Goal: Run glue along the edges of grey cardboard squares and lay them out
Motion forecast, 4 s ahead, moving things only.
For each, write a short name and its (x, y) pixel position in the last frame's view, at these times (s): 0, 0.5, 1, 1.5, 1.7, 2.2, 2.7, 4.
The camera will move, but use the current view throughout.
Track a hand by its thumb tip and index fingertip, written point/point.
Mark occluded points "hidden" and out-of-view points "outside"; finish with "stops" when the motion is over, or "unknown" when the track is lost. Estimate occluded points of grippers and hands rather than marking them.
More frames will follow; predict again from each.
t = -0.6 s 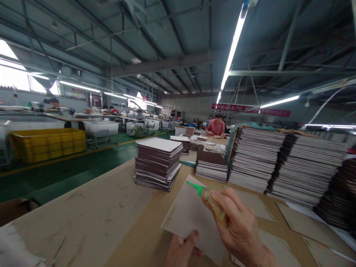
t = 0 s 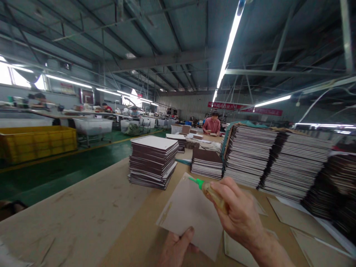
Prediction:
glue bottle with green nozzle: (213, 195) (216, 197) (217, 197) (227, 204) (228, 205) (235, 209) (243, 214) (259, 227)
grey cardboard square: (191, 214) (191, 213) (191, 212) (191, 211) (190, 211) (190, 209) (188, 209) (187, 207)
left hand: (192, 228)/(194, 224) (194, 227)/(196, 226) (194, 228)/(195, 234) (194, 228)/(195, 245) (194, 228)/(196, 244) (194, 228)/(194, 249) (191, 228)/(192, 252) (190, 225)/(190, 239)
right hand: (216, 197)/(210, 188) (217, 199)/(211, 189) (220, 201)/(214, 190) (227, 206)/(222, 196) (228, 207)/(223, 197) (235, 212)/(230, 201) (240, 212)/(236, 206) (257, 226)/(254, 217)

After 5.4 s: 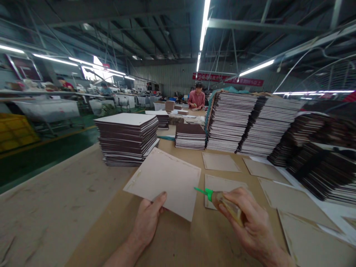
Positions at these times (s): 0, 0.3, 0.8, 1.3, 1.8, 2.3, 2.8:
glue bottle with green nozzle: (225, 205) (224, 224) (222, 242) (226, 214) (224, 240) (227, 236) (226, 218)
right hand: (226, 209)/(223, 201) (231, 231)/(220, 218) (230, 242)/(217, 227) (231, 223)/(224, 211) (234, 242)/(219, 228) (233, 239)/(222, 225) (232, 229)/(222, 215)

